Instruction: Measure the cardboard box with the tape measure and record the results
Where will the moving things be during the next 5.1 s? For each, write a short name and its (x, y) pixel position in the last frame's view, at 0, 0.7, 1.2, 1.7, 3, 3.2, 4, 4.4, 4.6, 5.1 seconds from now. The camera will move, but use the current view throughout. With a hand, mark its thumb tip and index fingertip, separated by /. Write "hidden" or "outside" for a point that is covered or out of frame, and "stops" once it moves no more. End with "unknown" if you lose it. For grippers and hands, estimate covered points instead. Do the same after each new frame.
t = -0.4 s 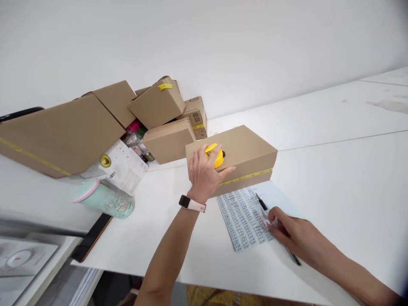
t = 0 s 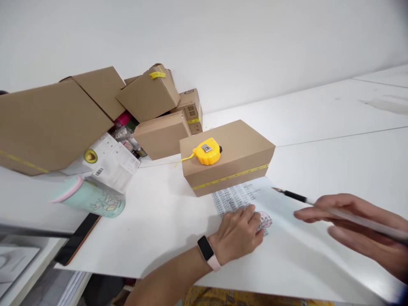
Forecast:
pen with black cap and grip: (341, 214) (282, 203) (284, 195) (283, 195) (284, 193) (284, 194) (285, 189) (281, 192) stops
left hand: (264, 230)/(260, 216) (261, 238)/(257, 219) stops
right hand: (325, 222)/(313, 210) (250, 200)/(253, 198) (255, 197)/(265, 204) stops

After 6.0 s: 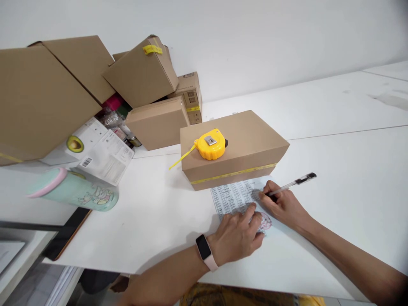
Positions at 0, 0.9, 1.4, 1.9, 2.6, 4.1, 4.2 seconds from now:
yellow tape measure: (212, 144) (212, 144) (212, 144) (213, 139) (228, 158) (166, 148) (171, 162)
pen with black cap and grip: (288, 185) (291, 185) (309, 208) (271, 198) stops
left hand: (262, 235)/(260, 216) (261, 235)/(259, 216) (254, 219)/(257, 210) (231, 150)/(213, 132) (250, 154)/(224, 143) (163, 135)/(170, 142) (170, 161)/(176, 153)
right hand: (259, 195)/(268, 199) (260, 195)/(268, 199) (295, 185)/(286, 184) (297, 181)/(288, 178) (284, 128)/(286, 151) (262, 118)/(267, 127) (273, 101)/(276, 112)

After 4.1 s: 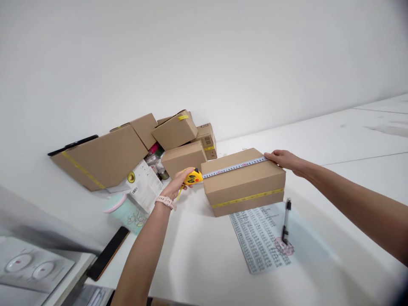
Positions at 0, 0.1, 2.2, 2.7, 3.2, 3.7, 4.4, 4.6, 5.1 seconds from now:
yellow tape measure: (193, 178) (198, 187) (263, 239) (207, 203) (265, 235) (281, 243) (287, 244) stops
cardboard box with yellow tape stripe: (243, 181) (243, 181) (243, 181) (247, 177) (243, 165) stops
left hand: (194, 168)/(197, 173) (201, 183)/(202, 180) (271, 231)/(262, 219) (212, 194)/(207, 189) (275, 233)/(262, 215) (292, 236)/(278, 227) (297, 243)/(273, 222) (298, 245)/(274, 222) (300, 245)/(278, 225)
right hand: (263, 154)/(269, 160) (267, 143)/(272, 150) (266, 136)/(257, 135) (276, 155)/(275, 144) (261, 141)/(260, 136) (262, 142)/(247, 135) stops

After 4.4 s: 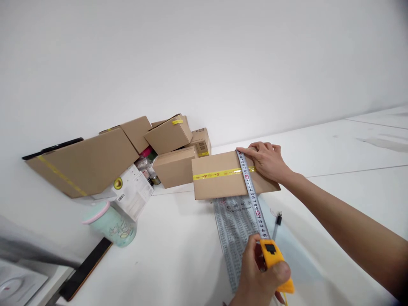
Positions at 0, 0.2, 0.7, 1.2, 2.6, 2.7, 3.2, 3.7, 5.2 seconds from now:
yellow tape measure: (276, 264) (276, 264) (276, 267) (232, 249) (230, 209) (230, 208) (227, 209) stops
cardboard box with yellow tape stripe: (234, 174) (234, 174) (234, 175) (232, 171) (226, 167) stops
pen with black cap and grip: (276, 229) (276, 229) (276, 229) (276, 229) (265, 242) (292, 219) (290, 230) (284, 231) (286, 230)
left hand: (286, 266)/(263, 237) (287, 268)/(264, 238) (288, 270)/(268, 242) (240, 247)/(231, 226) (232, 216)/(232, 198) (233, 216)/(232, 198) (256, 241)/(256, 231) stops
right hand: (256, 154)/(238, 150) (256, 154)/(238, 150) (255, 152)/(239, 147) (245, 147)/(243, 141) (280, 224)/(282, 235) (276, 219)/(283, 226) (261, 231)/(269, 240) (260, 234)/(271, 245) (262, 235)/(273, 245)

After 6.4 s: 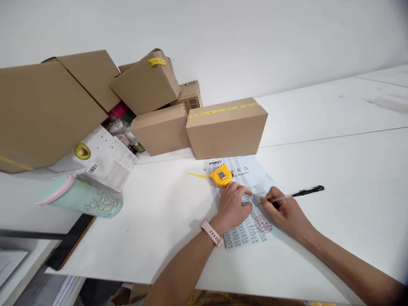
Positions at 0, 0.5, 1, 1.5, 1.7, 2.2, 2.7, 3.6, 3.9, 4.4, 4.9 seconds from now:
yellow tape measure: (222, 176) (222, 176) (222, 176) (222, 176) (222, 176) (222, 176) (222, 176) (220, 173) (209, 164) (169, 132) (175, 124)
pen with black cap and grip: (292, 196) (291, 196) (293, 195) (292, 193) (292, 194) (292, 194) (317, 201) (248, 223) (254, 208) (293, 187) (332, 197)
left hand: (248, 204)/(252, 197) (248, 204)/(252, 197) (248, 204)/(252, 197) (248, 204)/(252, 197) (248, 203)/(251, 196) (248, 203)/(252, 196) (247, 203)/(251, 197) (228, 180)/(216, 167) (215, 164)/(206, 158) (172, 125)/(175, 129) (170, 113)/(179, 120)
right hand: (260, 199)/(270, 207) (260, 200)/(271, 207) (261, 199)/(271, 207) (262, 199)/(272, 206) (262, 198)/(270, 205) (263, 198)/(271, 205) (274, 190)/(275, 191) (250, 226)/(236, 214) (241, 232)/(243, 229) (283, 195)/(268, 188) unknown

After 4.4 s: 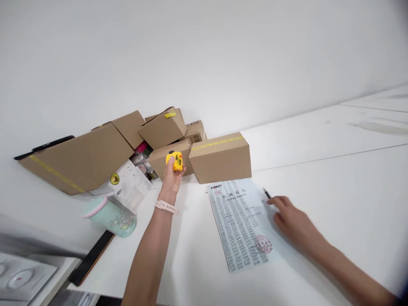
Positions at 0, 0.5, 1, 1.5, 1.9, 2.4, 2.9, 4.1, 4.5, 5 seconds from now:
yellow tape measure: (175, 162) (181, 156) (182, 225) outside outside (167, 212) (173, 203) (302, 305) outside (187, 288)
cardboard box with yellow tape stripe: (221, 158) (221, 158) (231, 185) (240, 210) stops
pen with black cap and grip: (275, 204) (312, 213) (312, 213) (312, 213) (312, 213) (312, 213) (312, 213) hidden hidden hidden
left hand: (177, 157)/(180, 160) (177, 148)/(184, 153) (180, 225)/(184, 211) outside/(187, 273) unknown

